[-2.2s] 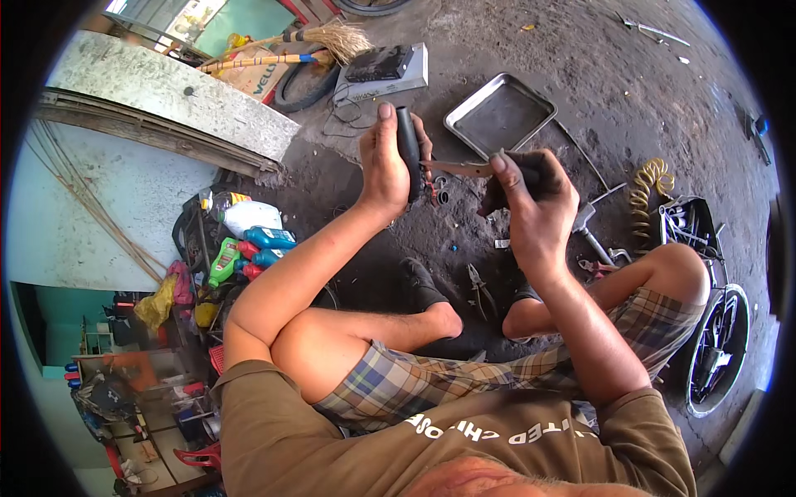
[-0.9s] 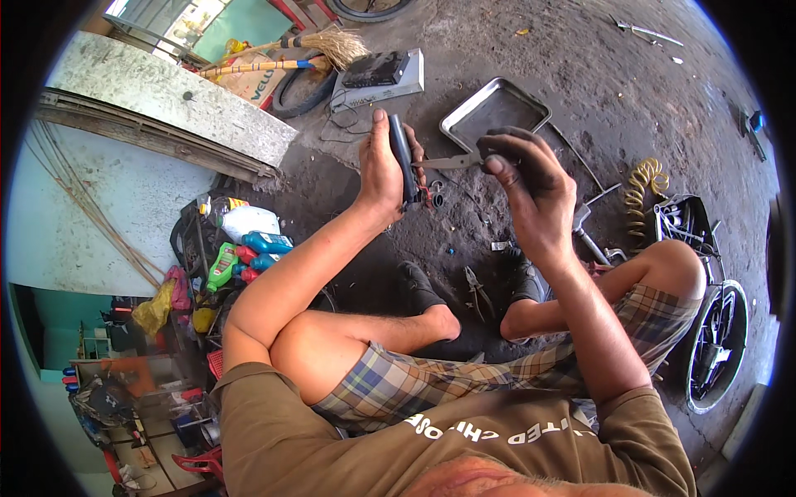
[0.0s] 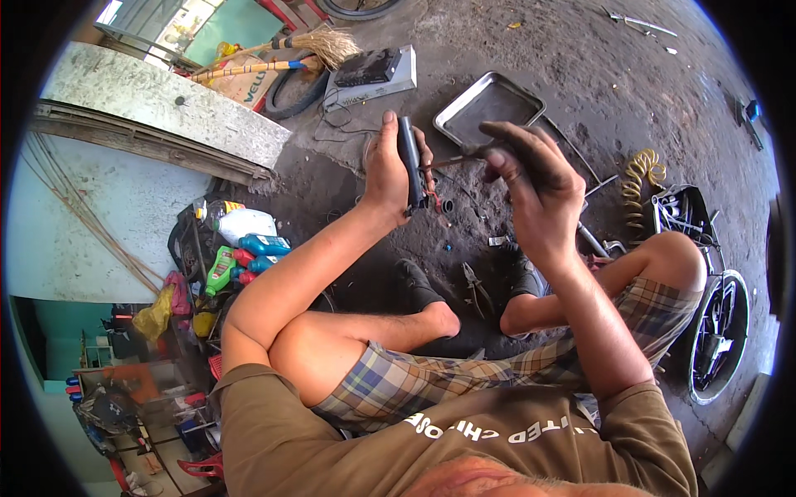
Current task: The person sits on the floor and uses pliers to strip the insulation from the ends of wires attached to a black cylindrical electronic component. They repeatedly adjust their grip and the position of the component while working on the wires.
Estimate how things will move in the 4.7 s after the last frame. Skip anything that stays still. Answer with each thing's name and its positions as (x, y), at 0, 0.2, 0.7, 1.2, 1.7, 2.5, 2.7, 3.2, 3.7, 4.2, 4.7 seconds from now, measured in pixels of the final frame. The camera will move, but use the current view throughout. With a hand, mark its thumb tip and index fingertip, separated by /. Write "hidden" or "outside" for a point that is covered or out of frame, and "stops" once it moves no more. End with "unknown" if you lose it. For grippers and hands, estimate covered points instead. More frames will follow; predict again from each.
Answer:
left hand: (386, 112)/(421, 140) (394, 118)/(427, 147) (397, 122)/(429, 150) (403, 124)/(432, 155) (403, 124)/(431, 155) (403, 125)/(431, 155) (404, 123)/(432, 153) (406, 116)/(434, 146) stops
right hand: (487, 160)/(490, 135) (493, 155)/(491, 127) (495, 159)/(490, 131) (494, 158)/(490, 127) (492, 156)/(489, 129) (487, 159)/(487, 126) (494, 156)/(493, 123) (497, 152)/(500, 118) (502, 151)/(505, 116) (497, 157)/(497, 125) (497, 157)/(501, 126)

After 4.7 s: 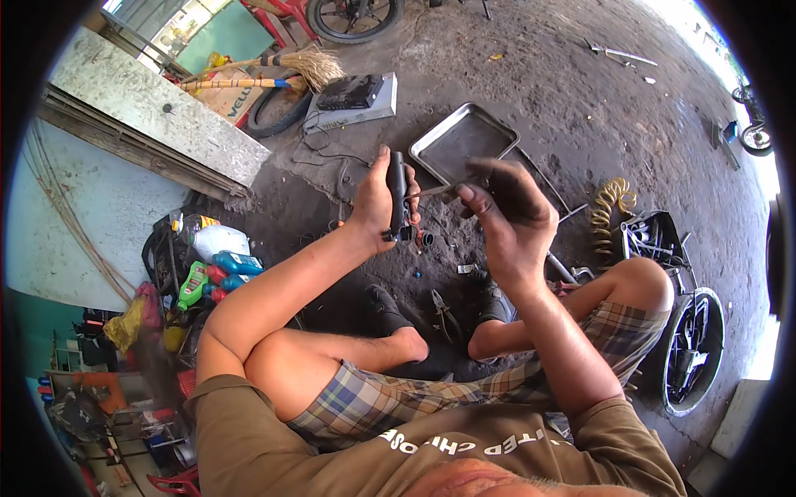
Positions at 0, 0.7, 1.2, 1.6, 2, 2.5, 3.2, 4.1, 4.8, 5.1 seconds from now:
black cylindrical electronic component: (398, 195) (395, 196) (395, 197) (404, 211) (393, 199) (385, 197) (387, 198) (378, 194) (375, 189) (380, 194)
small knife with dark handle: (453, 188) (450, 186) (486, 179) (515, 167) (453, 209) (437, 235) (434, 239) (442, 220) (455, 200) (448, 206)
left hand: (383, 147)/(409, 176) (381, 147)/(407, 178) (383, 146)/(410, 177) (422, 169)/(428, 192) (383, 145)/(403, 172) (366, 145)/(385, 172) (368, 145)/(386, 171) (355, 140)/(377, 166) (356, 134)/(379, 157) (368, 141)/(384, 160)
right hand: (468, 190)/(473, 161) (466, 192)/(474, 160) (509, 165)/(514, 146) (538, 151)/(539, 140) (440, 206)/(444, 200) (412, 234)/(424, 231) (410, 239)/(416, 234) (426, 216)/(428, 212) (495, 188)/(489, 181) (474, 198)/(473, 184)

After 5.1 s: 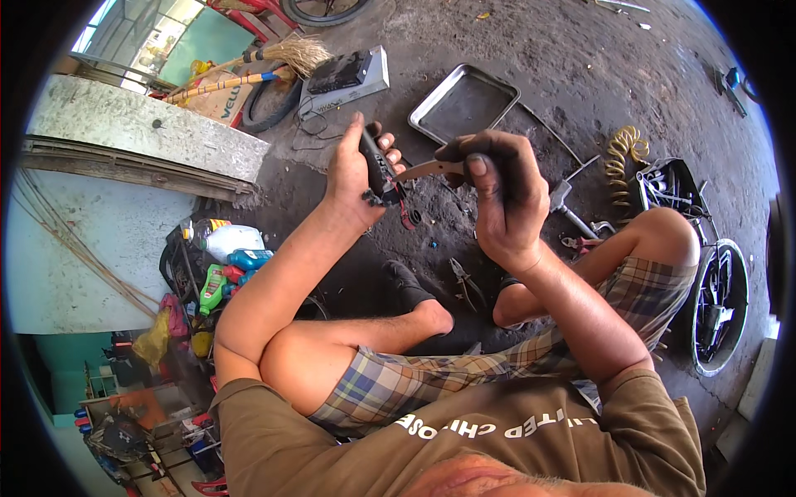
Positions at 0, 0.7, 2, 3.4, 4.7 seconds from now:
black cylindrical electronic component: (377, 166) (385, 181) (388, 178) (410, 187) (357, 174)
small knife with dark handle: (445, 168) (433, 211) (439, 175) (448, 189) (407, 221)
left hand: (356, 115)/(375, 131) (393, 146)/(391, 147) (387, 135)/(413, 145) (412, 140)/(434, 159) (326, 134)/(346, 149)
right hand: (473, 156)/(470, 141) (415, 233)/(420, 217) (455, 156)/(455, 159) (454, 155)/(462, 169) (414, 243)/(405, 201)

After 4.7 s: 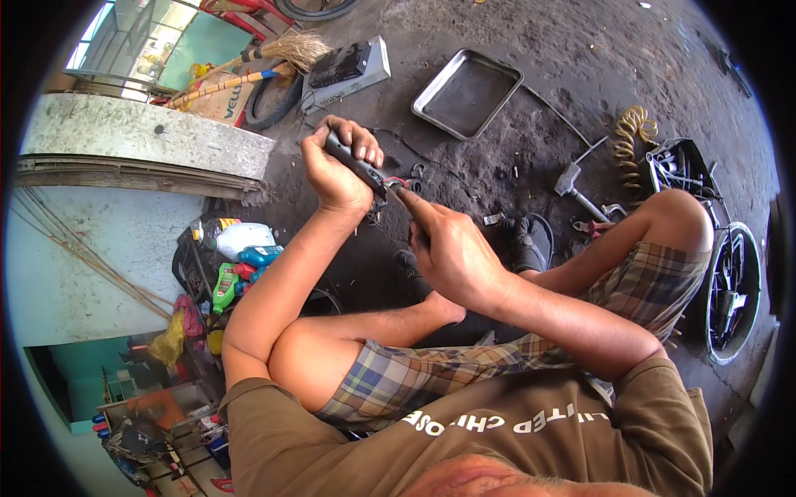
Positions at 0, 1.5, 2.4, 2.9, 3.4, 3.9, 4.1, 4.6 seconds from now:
black cylindrical electronic component: (357, 165) (409, 159) (396, 174) (409, 190) (410, 217) (417, 223) (418, 224) (414, 197)
small knife with dark handle: (410, 211) (459, 172) (463, 175) (462, 177) (456, 193) (463, 201) (463, 202) (473, 180)
left hand: (323, 127)/(344, 141) (433, 171)/(420, 172) (422, 212)/(403, 189) (428, 232)/(432, 209) (412, 241)/(405, 233) (410, 242)/(404, 232) (408, 240)/(405, 229) (417, 225)/(411, 212)
right hand: (418, 233)/(407, 190) (451, 185)/(464, 161) (464, 189)/(470, 178) (453, 189)/(439, 173) (451, 207)/(447, 198) (455, 221)/(456, 211) (456, 223)/(456, 212) (468, 186)/(473, 177)

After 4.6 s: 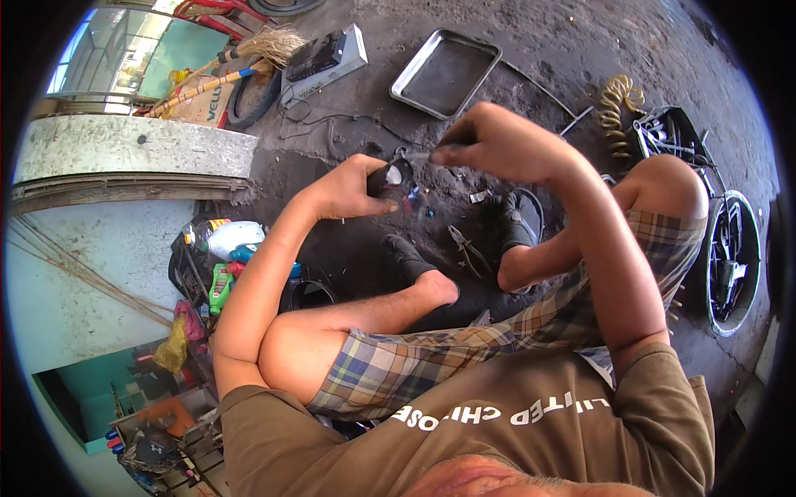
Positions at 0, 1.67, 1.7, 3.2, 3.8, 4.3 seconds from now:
black cylindrical electronic component: (389, 179) (349, 130) (350, 130) (319, 146) (326, 136) (315, 139)
small knife with dark handle: (438, 153) (423, 135) (423, 137) (465, 205) (452, 190) (452, 190)
left hand: (395, 207)/(388, 194) (314, 101)/(353, 100) (314, 100)/(354, 101) (276, 103)/(303, 117) (285, 93)/(309, 104) (272, 100)/(298, 109)
right hand: (441, 162)/(447, 153) (384, 170)/(394, 152) (384, 170)/(394, 154) (468, 235)/(471, 231) (602, 153)/(607, 144) (595, 194)/(603, 190)

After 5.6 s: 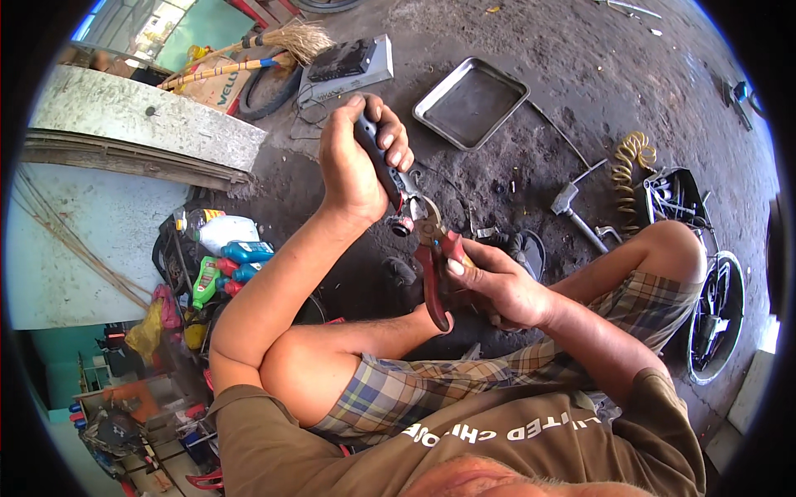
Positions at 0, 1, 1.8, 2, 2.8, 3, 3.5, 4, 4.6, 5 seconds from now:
black cylindrical electronic component: (382, 164) (404, 177) (397, 179) (385, 170) (386, 178) (395, 182) (412, 190) (416, 198) (395, 177) (398, 189)
red-handled cutting pliers: (437, 255) (446, 254) (484, 223) (457, 244) (434, 254) (435, 254) (436, 264) (438, 265) (465, 244) (441, 259)
left hand: (354, 97)/(374, 119) (384, 109)/(397, 134) (373, 115)/(384, 137) (357, 111)/(368, 129) (358, 117)/(369, 142) (367, 119)/(377, 142) (389, 120)/(395, 149) (398, 105)/(392, 149) (367, 107)/(374, 137) (382, 109)/(385, 143)
right hand: (450, 259)/(423, 257) (450, 257)/(434, 262) (478, 235)/(471, 249) (456, 287)/(459, 271) (449, 279)/(436, 282) (450, 273)/(436, 282) (438, 274)/(425, 289) (442, 275)/(437, 303) (460, 253)/(455, 262) (444, 283)/(431, 282)

